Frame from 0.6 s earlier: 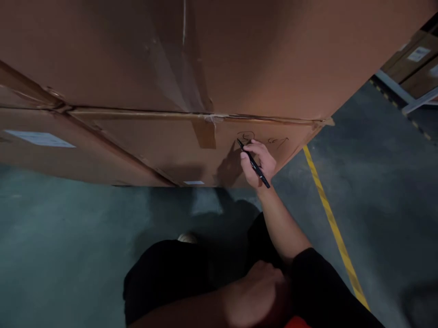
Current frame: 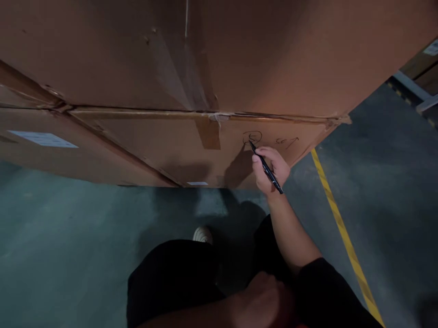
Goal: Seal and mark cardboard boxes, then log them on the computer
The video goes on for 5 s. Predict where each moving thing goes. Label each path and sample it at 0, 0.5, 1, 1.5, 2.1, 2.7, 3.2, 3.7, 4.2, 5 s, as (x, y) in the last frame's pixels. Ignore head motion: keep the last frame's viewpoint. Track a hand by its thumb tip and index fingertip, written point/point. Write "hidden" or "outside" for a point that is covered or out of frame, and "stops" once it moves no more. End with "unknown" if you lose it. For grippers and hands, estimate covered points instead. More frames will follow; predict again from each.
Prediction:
black marker pen: (267, 169) (265, 169) (271, 168) (271, 168) (261, 169) (260, 170) (271, 168) (261, 179) (277, 177) (257, 175)
left hand: (293, 323)/(275, 317) (294, 323)/(271, 314) (297, 325)/(274, 316) (297, 327)/(274, 315) (297, 324)/(276, 319) outside/(276, 320) outside/(277, 325) outside/(280, 326) outside outside
right hand: (255, 158)/(254, 154) (252, 159)/(251, 154) (259, 157)/(258, 150) (262, 164)/(259, 149) (253, 165)/(248, 151) (252, 165)/(246, 152) (261, 164)/(256, 151) (254, 173)/(247, 165) (269, 171)/(263, 161) (251, 170)/(244, 159)

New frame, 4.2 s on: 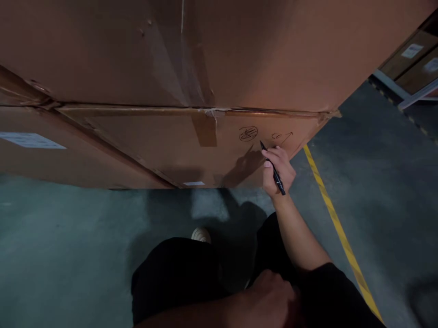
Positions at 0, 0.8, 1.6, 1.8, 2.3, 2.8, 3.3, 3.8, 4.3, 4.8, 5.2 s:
black marker pen: (274, 169) (254, 169) (249, 176) (248, 174) (263, 171) (248, 176) (258, 175) (293, 226) (293, 213) (254, 175) (252, 174)
left hand: outside/(286, 320) outside/(282, 321) (310, 327)/(286, 320) (307, 326)/(284, 320) outside/(286, 323) outside/(287, 324) outside/(286, 320) (276, 223)/(273, 223) (280, 239)/(263, 229) (297, 286)/(277, 265) (296, 286)/(277, 266)
right hand: (266, 164)/(259, 154) (248, 165)/(241, 154) (244, 171)/(237, 164) (241, 168)/(233, 160) (258, 166)/(252, 155) (241, 171)/(233, 164) (251, 170)/(244, 159) (288, 216)/(270, 215) (294, 203)/(277, 205) (247, 175)/(241, 167) (246, 172)/(240, 165)

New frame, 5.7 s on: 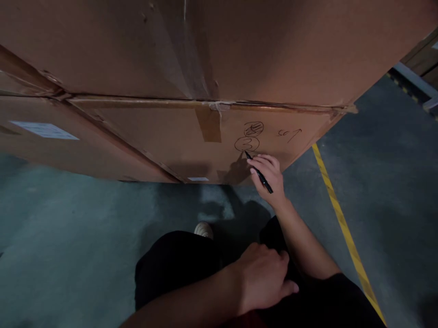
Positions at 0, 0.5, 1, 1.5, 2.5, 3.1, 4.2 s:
black marker pen: (259, 172) (279, 205) (270, 210) (266, 211) (261, 209) (259, 211) hidden
left hand: (299, 291)/(280, 268) (254, 209)/(246, 202) (262, 221)/(253, 225) (265, 222)/(261, 215) (259, 224)/(257, 211) (258, 233)/(254, 221) unknown
right hand: (252, 171)/(246, 163) (292, 190)/(268, 203) (277, 196)/(265, 215) (269, 201)/(251, 203) (259, 200)/(240, 211) (254, 202)/(246, 214) unknown

